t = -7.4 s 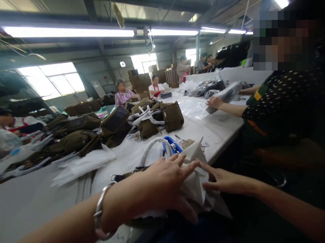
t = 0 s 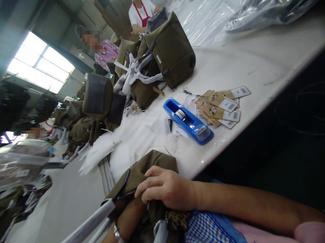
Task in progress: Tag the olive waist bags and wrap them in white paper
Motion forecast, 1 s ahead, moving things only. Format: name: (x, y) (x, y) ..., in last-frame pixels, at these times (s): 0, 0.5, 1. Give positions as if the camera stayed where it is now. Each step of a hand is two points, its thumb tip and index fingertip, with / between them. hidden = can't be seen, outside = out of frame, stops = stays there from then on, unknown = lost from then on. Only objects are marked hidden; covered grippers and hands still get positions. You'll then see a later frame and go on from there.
olive bag with white-wrapped handles: (145, 192) (138, 195) (129, 215)
right hand: (148, 195)/(144, 205) (149, 198)/(143, 200) (151, 170)/(137, 176)

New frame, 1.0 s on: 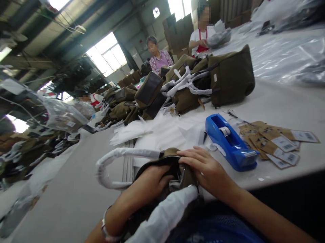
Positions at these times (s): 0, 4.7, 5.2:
olive bag with white-wrapped handles: (165, 189) (169, 175) (188, 173)
left hand: (175, 177)/(183, 169) (148, 208)/(123, 192) (164, 192)/(149, 173)
right hand: (192, 163)/(179, 162) (144, 184)/(142, 173) unknown

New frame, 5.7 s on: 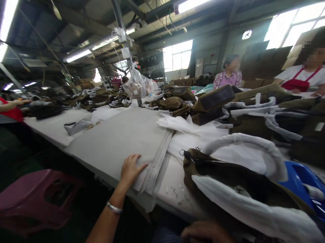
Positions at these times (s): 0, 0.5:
left hand: (144, 162)/(140, 155) (140, 152)/(138, 155)

